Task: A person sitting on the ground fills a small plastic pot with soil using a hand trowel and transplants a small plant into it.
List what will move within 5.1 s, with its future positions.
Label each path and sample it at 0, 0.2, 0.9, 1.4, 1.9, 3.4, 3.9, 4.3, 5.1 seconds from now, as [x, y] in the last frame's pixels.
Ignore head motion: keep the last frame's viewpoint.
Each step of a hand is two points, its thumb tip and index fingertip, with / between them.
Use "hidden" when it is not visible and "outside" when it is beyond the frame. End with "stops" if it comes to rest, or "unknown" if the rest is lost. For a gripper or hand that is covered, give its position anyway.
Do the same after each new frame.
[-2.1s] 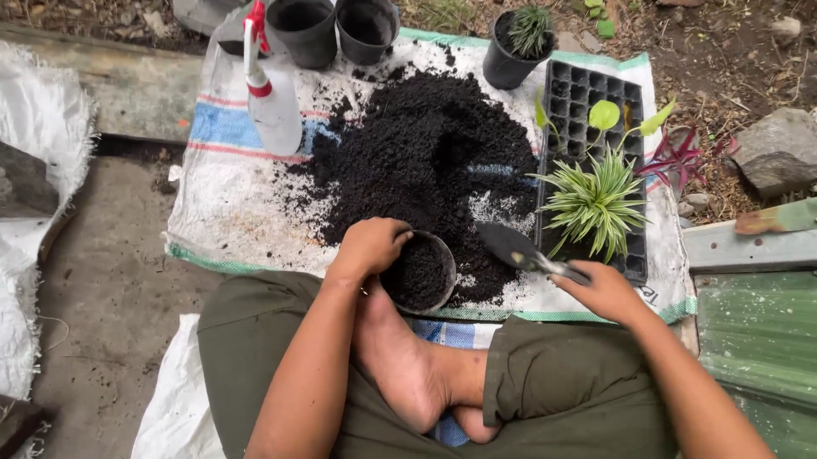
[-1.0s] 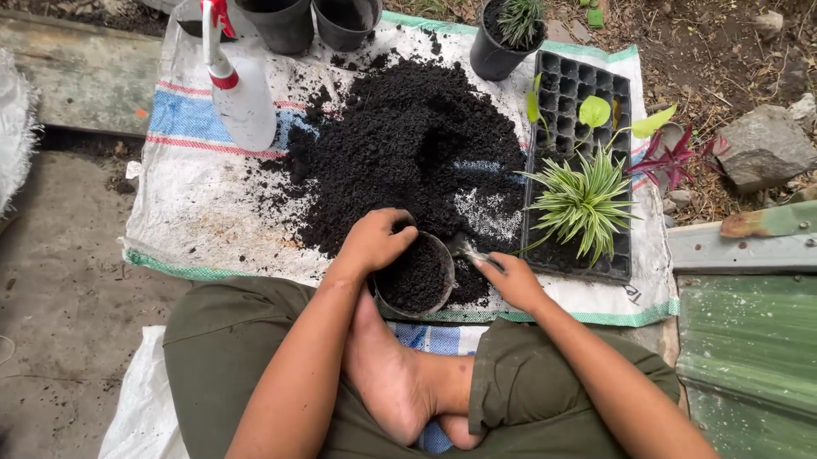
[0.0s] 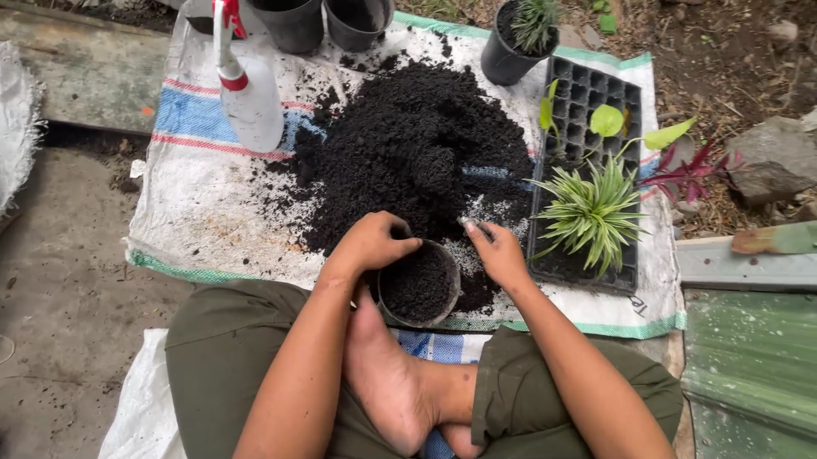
metal hand trowel: [457, 210] [473, 209] [498, 243] [492, 247] [498, 245] [486, 227] [487, 231] [489, 231] [493, 233]
small dark plastic pot: [417, 283] [418, 283] [445, 257] [453, 259] [455, 259] [480, 265] [480, 265] [480, 265] [452, 254]
left hand: [416, 243]/[405, 247] [410, 240]/[409, 244] [415, 197]/[410, 187] [396, 202]/[419, 192] [399, 202]/[426, 196] [493, 289]/[488, 268] [481, 268]/[486, 227] [463, 269]/[457, 216] [439, 245]/[418, 201]
right hand: [470, 226]/[471, 234] [491, 233]/[491, 244] [515, 264]/[519, 267] [512, 269]/[515, 265] [512, 270]/[518, 259] [507, 255]/[503, 258] [507, 260]/[506, 257] [500, 268]/[510, 250] [450, 276]/[452, 257]

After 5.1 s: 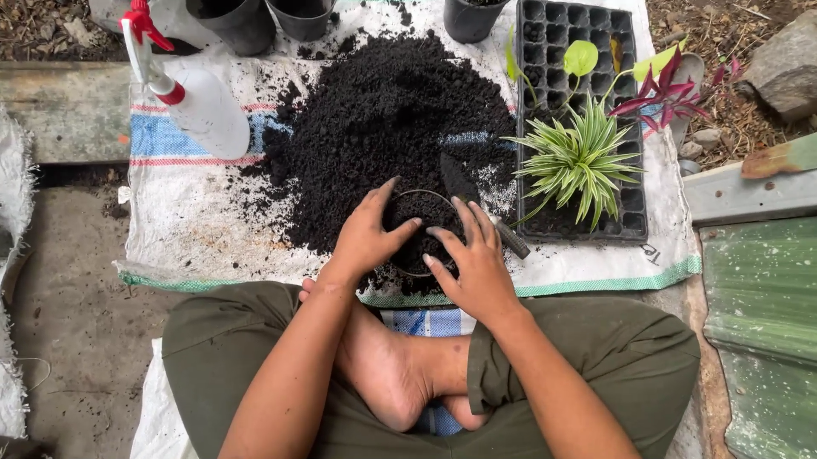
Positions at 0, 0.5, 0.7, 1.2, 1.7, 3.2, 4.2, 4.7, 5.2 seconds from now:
right hand: [428, 255]/[432, 234] [418, 254]/[428, 230] [417, 256]/[427, 241] [416, 251]/[427, 237] [422, 244]/[429, 236] stops

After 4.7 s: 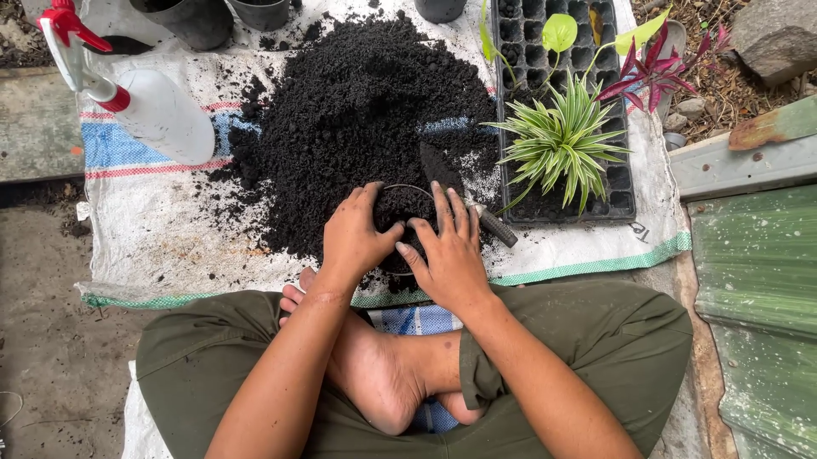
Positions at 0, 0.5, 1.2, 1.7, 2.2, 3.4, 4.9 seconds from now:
striped green spider plant: [560, 140] [560, 140] [560, 140] [560, 140] [564, 117] [416, 199] [405, 211]
left hand: [398, 228]/[381, 189] [392, 229]/[380, 188] [390, 230]/[371, 178] [425, 223]/[410, 170] [575, 155]/[515, 121] [412, 233]/[381, 206] [395, 233]/[391, 220]
right hand: [400, 241]/[412, 224] [399, 240]/[410, 224] [399, 241]/[408, 228] [541, 165]/[545, 178] [578, 133]/[602, 127] [449, 224]/[441, 198] [435, 227]/[432, 210]

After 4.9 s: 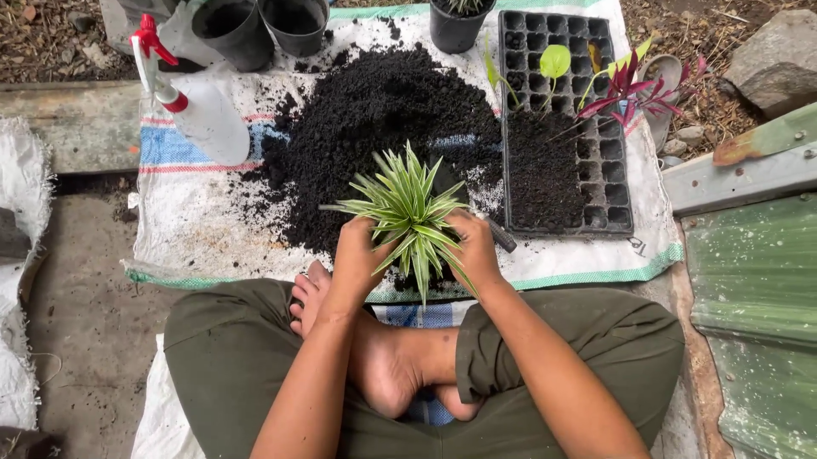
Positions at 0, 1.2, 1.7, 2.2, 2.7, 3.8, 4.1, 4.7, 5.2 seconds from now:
left hand: [396, 234]/[394, 224] [358, 207]/[358, 196] [382, 261]/[372, 228] [391, 258]/[397, 236] [393, 232]/[383, 198] [376, 230]/[373, 209] [381, 230]/[378, 213] [394, 239]/[402, 220] [398, 234]/[407, 203]
right hand: [435, 234]/[432, 218] [479, 202]/[482, 182] [438, 249]/[443, 205] [422, 239]/[419, 217] [419, 235]/[418, 209] [441, 235]/[444, 224] [435, 231]/[441, 209] [436, 244]/[432, 219] [433, 243]/[425, 226]

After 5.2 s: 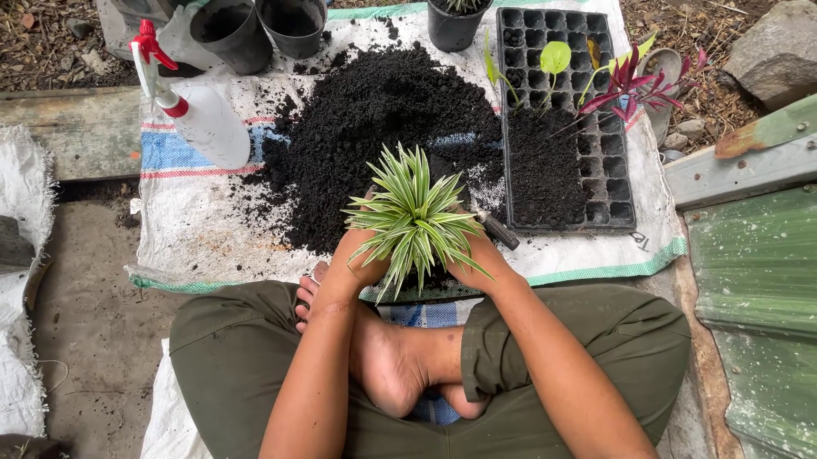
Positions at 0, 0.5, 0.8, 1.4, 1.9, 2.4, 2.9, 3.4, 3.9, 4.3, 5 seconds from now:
small dark plastic pot: [415, 252] [412, 250] [413, 251] [416, 251] [410, 250] [436, 217] [376, 18] [366, 29] [361, 23] stops
striped green spider plant: [414, 217] [410, 218] [409, 221] [413, 217] [412, 223] [439, 178] outside outside outside stops
small dark plastic pot: [292, 24] [292, 24] [292, 24] [292, 24] [292, 24] [292, 24] [292, 24] [292, 24] [287, 26] [313, 32] [383, 172]
left hand: [397, 232]/[406, 201] [390, 251]/[397, 219] [388, 262]/[394, 225] [388, 257]/[386, 230] [363, 224]/[359, 194] [348, 185]/[342, 150] [335, 166]/[330, 153] [338, 171]/[345, 157] [306, 163]/[342, 157] [322, 165]/[336, 155] [395, 205]/[357, 129]
right hand: [433, 240]/[424, 223] [423, 263]/[423, 227] [422, 262]/[421, 222] [449, 254]/[436, 242] [431, 255]/[435, 258] [449, 205]/[446, 210] [393, 29]/[388, 34] [379, 23]/[394, 34] [299, 37]/[298, 58] [335, 53]/[322, 58] [465, 195]/[477, 179]

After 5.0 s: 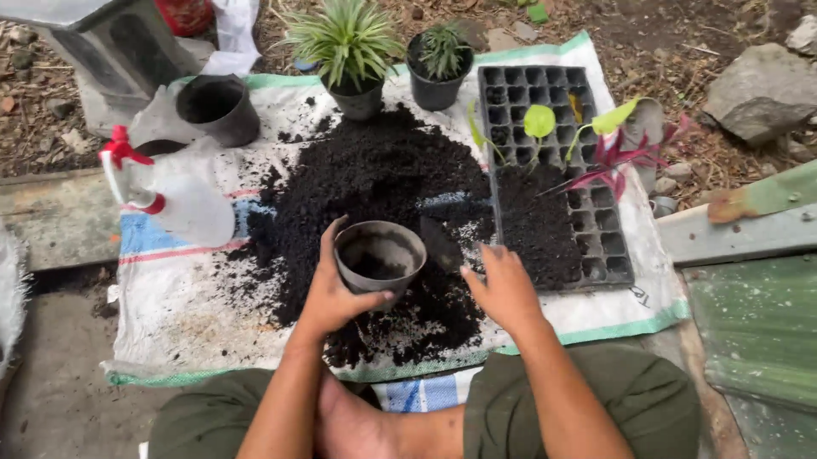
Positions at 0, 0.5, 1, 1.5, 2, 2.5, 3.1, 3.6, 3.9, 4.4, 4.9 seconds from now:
metal hand trowel: [452, 258] [444, 261] [477, 263] [411, 288] [408, 268] [433, 233] [383, 249] [388, 248] [392, 243] [405, 238] [384, 257]
small dark plastic pot: [379, 261] [357, 254] [318, 237] [304, 234] [338, 239] [373, 258] [332, 250] [316, 253] [307, 252] [287, 250] [333, 247]
left hand: [396, 299]/[348, 217] [378, 279]/[319, 214] [348, 253]/[274, 220] [336, 244]/[255, 226] [370, 275]/[303, 219] [391, 302]/[353, 231] [361, 272]/[294, 225] [344, 266]/[261, 228] [335, 261]/[248, 232] [316, 250]/[236, 235] [361, 282]/[312, 232]
right hand: [467, 268]/[477, 247] [453, 284]/[466, 277] [469, 287]/[479, 305] [416, 301]/[412, 316] [419, 277]/[411, 294] [442, 247]/[427, 262] [395, 287]/[404, 270] [414, 275]/[416, 257] [420, 275]/[423, 256] [432, 266]/[434, 254] [413, 267]/[397, 287]

